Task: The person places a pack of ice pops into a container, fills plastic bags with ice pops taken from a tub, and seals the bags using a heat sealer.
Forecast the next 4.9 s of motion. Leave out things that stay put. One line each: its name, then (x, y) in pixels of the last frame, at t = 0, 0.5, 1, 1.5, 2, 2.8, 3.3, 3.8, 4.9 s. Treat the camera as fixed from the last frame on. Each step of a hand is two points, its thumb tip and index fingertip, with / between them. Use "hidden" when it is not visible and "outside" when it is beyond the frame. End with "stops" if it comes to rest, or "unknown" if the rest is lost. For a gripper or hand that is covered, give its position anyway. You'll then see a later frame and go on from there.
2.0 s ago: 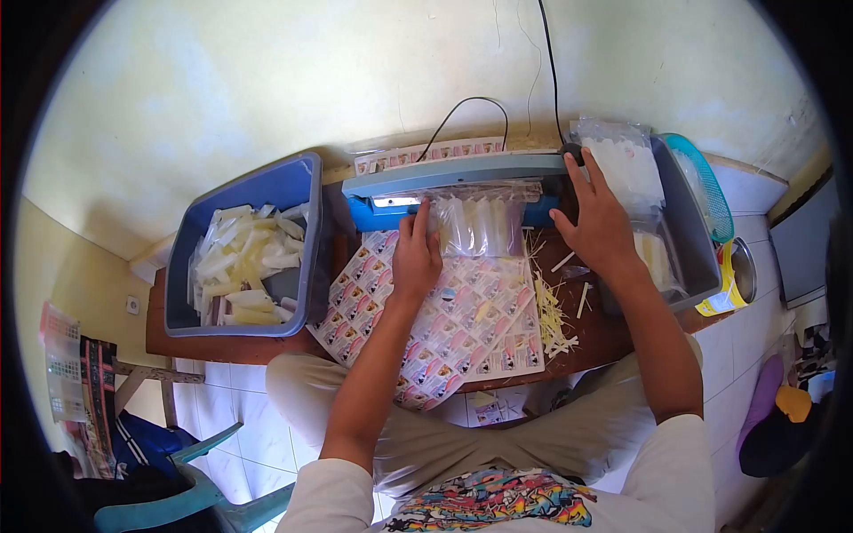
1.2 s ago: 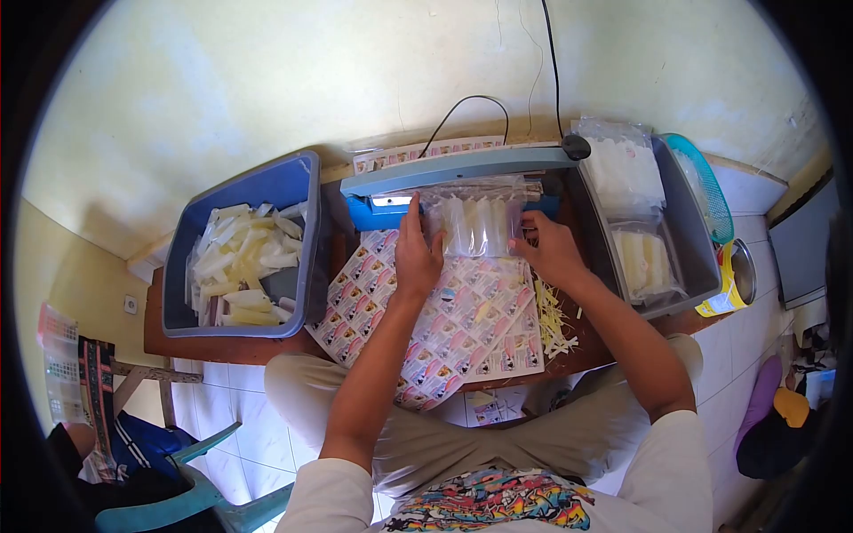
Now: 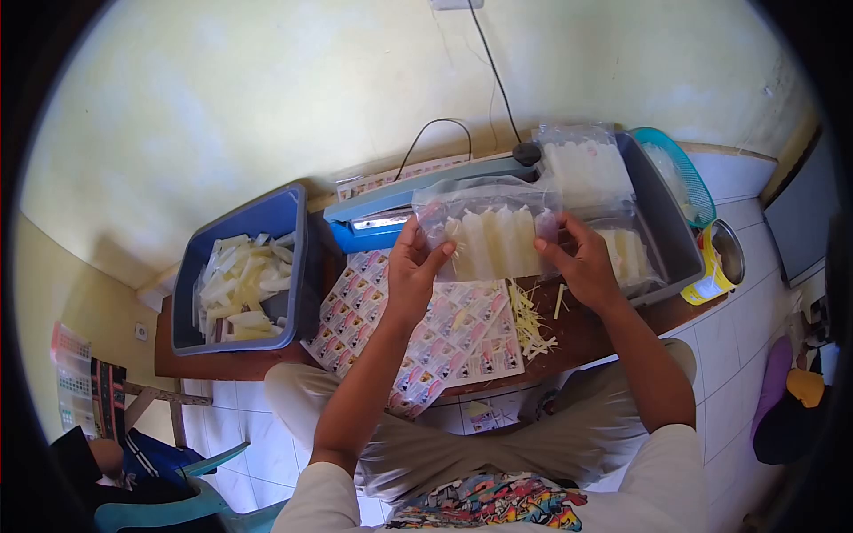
clear pack of ice pops: (489, 236) (560, 205) (615, 211) (617, 228) (610, 251) (609, 251) (614, 245) stops
left hand: (450, 242)/(439, 213) (533, 215)/(521, 187) (602, 216)/(598, 195) (595, 228)/(604, 213) (590, 265)/(598, 256) (604, 280)/(609, 241) (605, 273)/(607, 237) (510, 276)/(514, 249) (430, 327)/(422, 299)
right hand: (536, 245)/(541, 227) (611, 203)/(628, 183) (656, 218)/(663, 203) (658, 233)/(663, 219) (659, 254)/(657, 237) (643, 266)/(652, 252) (643, 258)/(650, 231) (560, 264)/(559, 233) (467, 311)/(458, 293)

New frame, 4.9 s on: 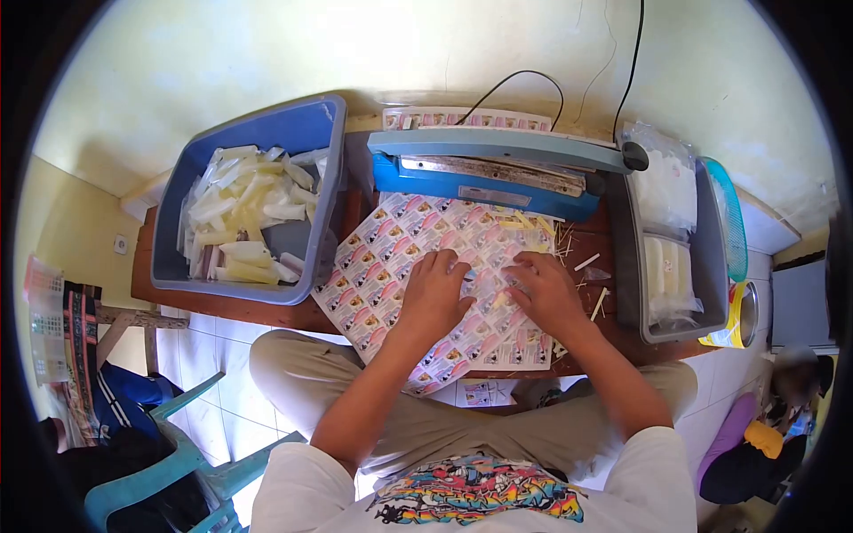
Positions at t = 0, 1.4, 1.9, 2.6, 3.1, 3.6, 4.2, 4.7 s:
left hand: (467, 302)/(466, 269) (465, 314)/(460, 283) (465, 292)/(467, 281) (492, 296)/(480, 288) (502, 308)/(511, 277) (491, 303)/(506, 257) (468, 300)/(491, 255) (446, 309)/(468, 266)
right hand: (513, 295)/(508, 273) (495, 299)/(492, 272) (506, 287)/(507, 281) (487, 336)/(505, 276) (509, 302)/(526, 249) (499, 315)/(526, 248) (532, 293)/(535, 252) (538, 303)/(536, 271)

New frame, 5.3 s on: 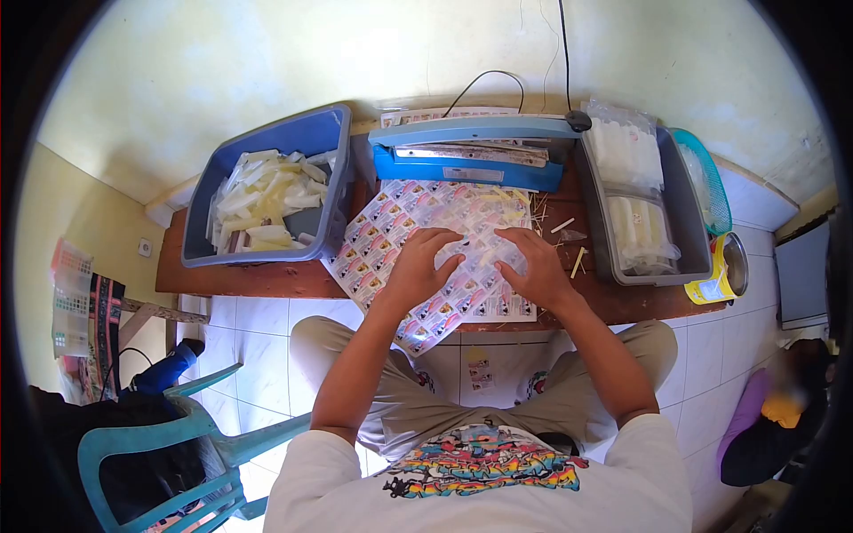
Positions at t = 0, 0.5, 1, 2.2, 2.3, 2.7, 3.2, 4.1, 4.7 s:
pale yellow ice pop: hidden hidden hidden (264, 196) (263, 195) (250, 182) (367, 175) (504, 265) (484, 267)
left hand: (462, 260)/(461, 239) (398, 221)/(394, 207) (261, 203)/(259, 196) (257, 214)/(252, 201) (254, 211)/(249, 195) (259, 196)/(254, 191) (371, 196)/(372, 180) (476, 256)/(473, 251) (473, 272)/(473, 264)
right hand: (501, 264)/(499, 233) (456, 258)/(449, 227) (288, 188)/(281, 162) (277, 187)/(277, 185) (275, 193)/(272, 186) (249, 183)/(254, 167) (372, 173)/(376, 158) (503, 274)/(507, 258) (489, 286)/(490, 260)

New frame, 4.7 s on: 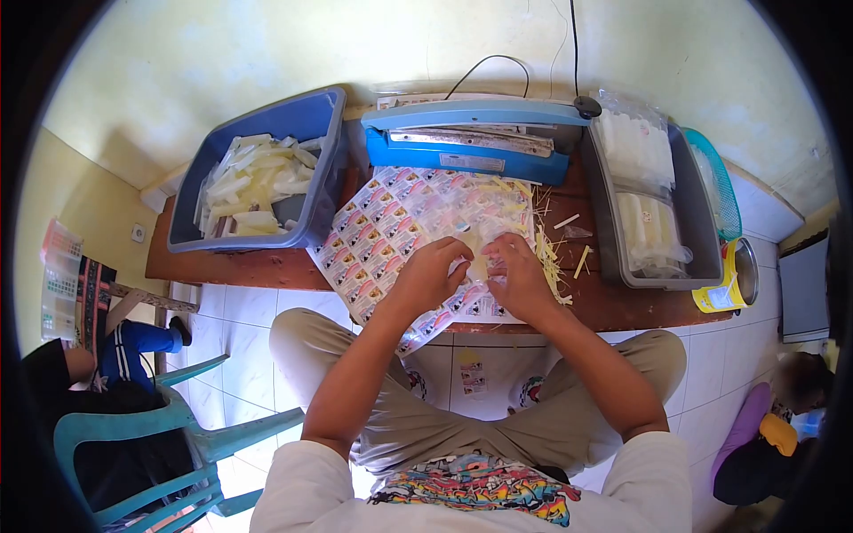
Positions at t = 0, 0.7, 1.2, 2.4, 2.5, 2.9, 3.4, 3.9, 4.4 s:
pale yellow ice pop: (478, 261) (464, 214) stops
pale yellow ice pop: hidden hidden hidden hidden hidden (272, 185) (265, 178) (249, 154) (415, 198)
left hand: (467, 266)/(468, 258) (442, 273)/(452, 243) (440, 258)/(446, 234) (256, 200)/(252, 197) (256, 200)/(252, 200) (262, 203)/(258, 202) (254, 188)/(252, 175) (231, 156)/(241, 146) (395, 191)/(412, 180)
right hand: (484, 283)/(487, 254) (482, 259)/(487, 225) (473, 257)/(470, 216) (272, 186)/(260, 177) (274, 192)/(260, 182) (273, 180)/(266, 175) (256, 177)/(255, 164) (236, 163)/(230, 144) (421, 217)/(405, 183)

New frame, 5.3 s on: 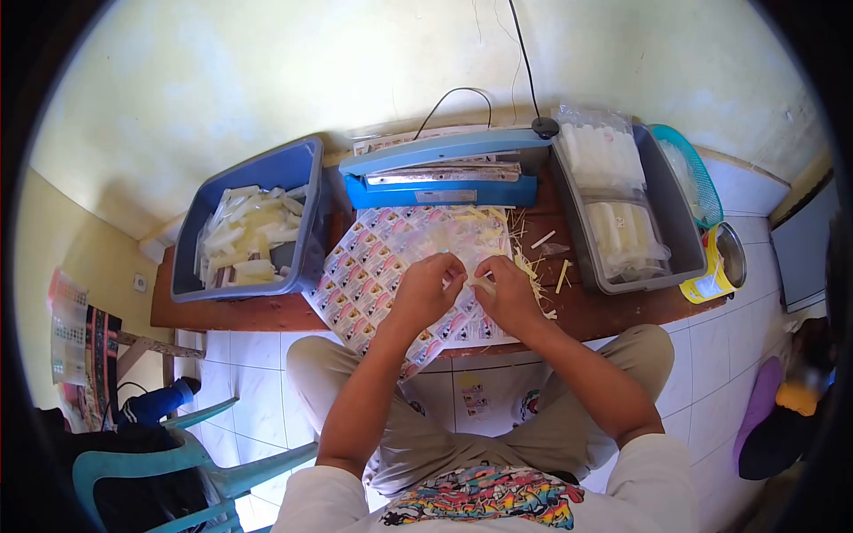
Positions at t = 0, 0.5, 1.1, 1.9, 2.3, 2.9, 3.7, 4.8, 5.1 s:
pale yellow ice pop: (481, 284) (462, 266) (458, 245) (450, 240) stops
pale yellow ice pop: hidden hidden hidden hidden hidden hidden (273, 225) (308, 183) (400, 226)
left hand: (462, 278)/(459, 273) (454, 280)/(449, 272) (453, 284)/(443, 267) (437, 270)/(434, 259) (348, 252)/(348, 242) (245, 238)/(246, 224) (254, 243)/(253, 231) (306, 208)/(303, 196) (403, 257)/(399, 237)
right hand: (479, 291)/(481, 273) (461, 293)/(464, 265) (484, 273)/(477, 253) (468, 281)/(459, 241) (405, 278)/(394, 227) (258, 226)/(255, 208) (275, 224)/(274, 211) (290, 197)/(301, 177) (381, 234)/(389, 216)

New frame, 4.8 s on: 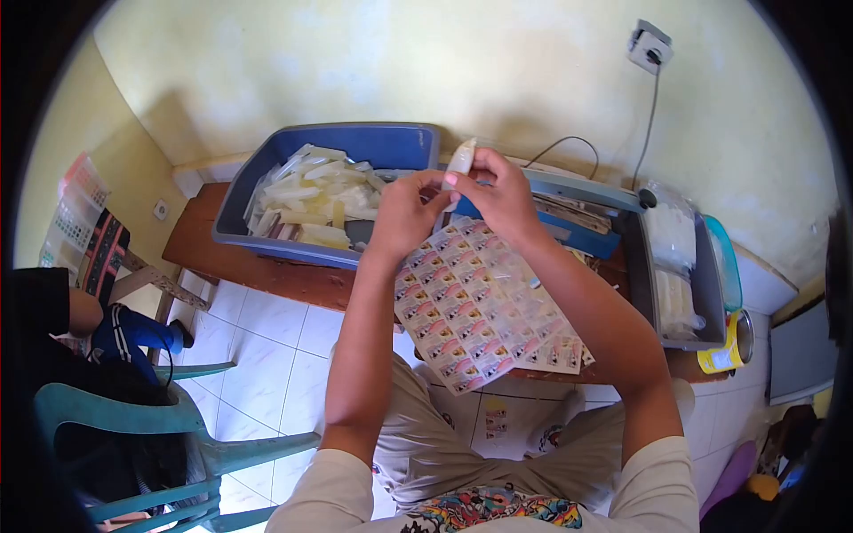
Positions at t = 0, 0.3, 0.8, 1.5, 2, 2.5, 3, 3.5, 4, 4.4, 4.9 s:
clear plastic bag: (536, 293) (536, 293) (543, 275) (547, 278) (543, 278) (544, 276) (542, 278) (541, 277) (544, 282) (538, 275) (538, 275)
pale yellow ice pop: (458, 171) (537, 244) (565, 299) (559, 304) (552, 306) (553, 294) (559, 269) (553, 266) (553, 266) (553, 266) hidden
left hand: (455, 194)/(450, 181) (535, 272)/(532, 253) (537, 310)/(538, 297) (538, 304)/(538, 296) (535, 313)/(534, 305) (533, 311)/(534, 293) (533, 320)/(533, 288) (520, 319)/(532, 290) (513, 324)/(527, 301) (525, 293)/(522, 276) (373, 208)/(368, 199)
right hand: (446, 176)/(456, 162) (529, 245)/(529, 231) (566, 308)/(573, 295) (563, 315)/(574, 301) (549, 327)/(554, 298) (547, 318)/(551, 290) (561, 296)/(571, 263) (563, 297)/(564, 268) (584, 312)/(583, 281) (571, 307)/(568, 275) (421, 215)/(421, 185)

